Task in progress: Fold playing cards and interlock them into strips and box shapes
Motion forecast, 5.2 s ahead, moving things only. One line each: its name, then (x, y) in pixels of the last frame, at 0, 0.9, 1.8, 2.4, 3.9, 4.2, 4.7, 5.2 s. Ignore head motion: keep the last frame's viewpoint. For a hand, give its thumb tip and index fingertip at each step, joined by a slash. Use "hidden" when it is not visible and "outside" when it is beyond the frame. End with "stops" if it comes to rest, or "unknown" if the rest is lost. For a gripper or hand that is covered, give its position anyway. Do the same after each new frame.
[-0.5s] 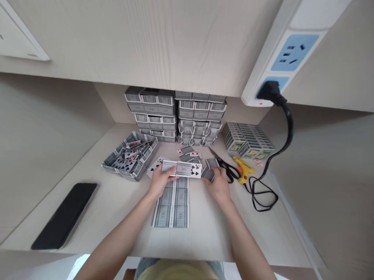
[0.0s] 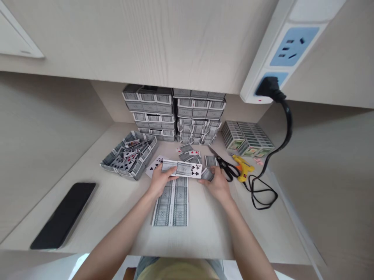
left hand: (177, 168)/(174, 164) (177, 169)/(170, 161) (177, 169)/(171, 163) (176, 168)/(170, 163) (179, 171)/(172, 164) (179, 171)/(173, 166) (181, 172)/(176, 165) (182, 174)/(178, 163)
right hand: (202, 179)/(209, 170) (207, 168)/(206, 167) (205, 170)/(208, 164) (204, 170)/(208, 165) (204, 172)/(208, 167) (203, 173)/(206, 168) (200, 173)/(202, 171) (194, 183)/(198, 166)

